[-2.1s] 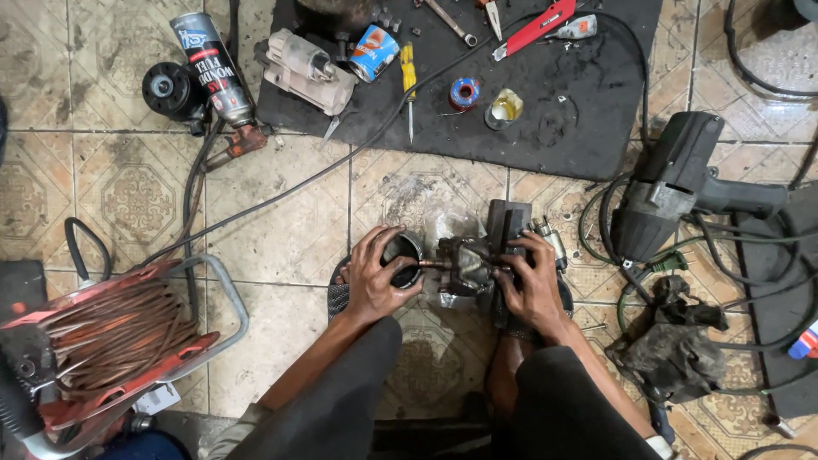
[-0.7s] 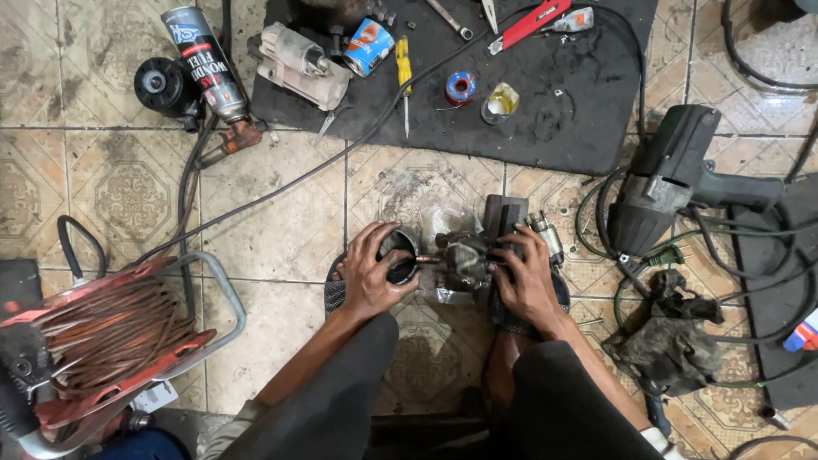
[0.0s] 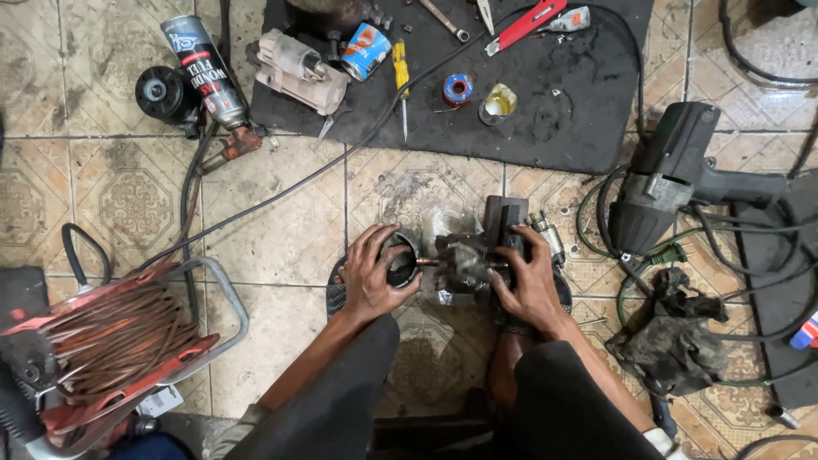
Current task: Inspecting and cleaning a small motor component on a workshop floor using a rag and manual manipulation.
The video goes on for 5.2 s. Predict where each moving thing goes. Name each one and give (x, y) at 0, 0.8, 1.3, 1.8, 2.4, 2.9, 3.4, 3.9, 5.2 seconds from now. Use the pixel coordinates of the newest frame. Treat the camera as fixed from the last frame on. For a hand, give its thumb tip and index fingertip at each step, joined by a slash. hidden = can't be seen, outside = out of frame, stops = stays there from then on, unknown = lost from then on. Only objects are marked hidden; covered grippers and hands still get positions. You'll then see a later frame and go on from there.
left hand: (420, 268)/(410, 250) (421, 268)/(409, 253) (421, 269)/(409, 253) (419, 267)/(408, 253) (423, 270)/(419, 250) (431, 275)/(430, 250) (437, 268)/(435, 249) (436, 263)/(432, 253) (441, 268)/(433, 250)

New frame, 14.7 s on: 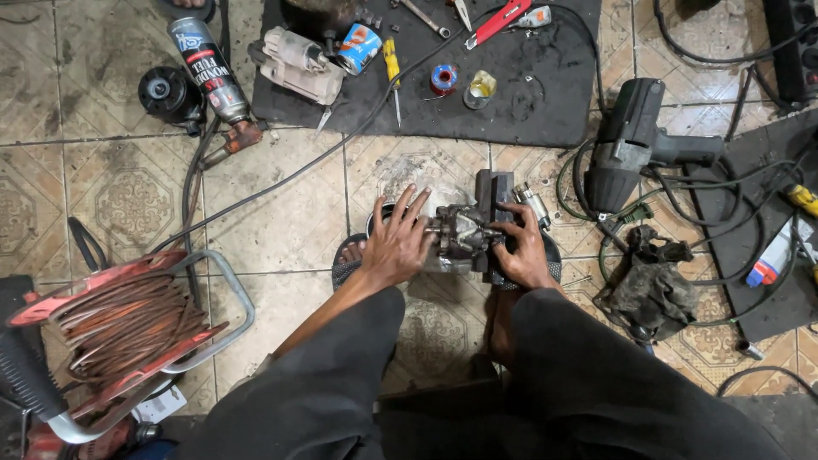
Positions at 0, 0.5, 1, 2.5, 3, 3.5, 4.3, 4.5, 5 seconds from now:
right hand: (494, 248)/(489, 230) (495, 246)/(489, 230) (488, 240)/(488, 224) (489, 229)/(494, 230) stops

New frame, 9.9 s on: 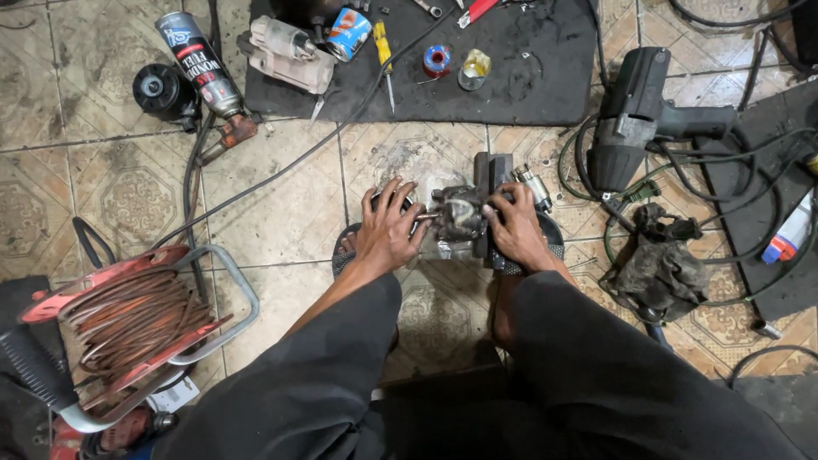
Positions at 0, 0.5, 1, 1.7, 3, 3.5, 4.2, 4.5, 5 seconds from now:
right hand: (484, 210)/(488, 207) (484, 210)/(487, 215) (484, 210)/(486, 207) (484, 209)/(488, 216) outside (558, 240)/(563, 221) (531, 232)/(531, 209) (545, 211)/(543, 183) (562, 187)/(573, 144)

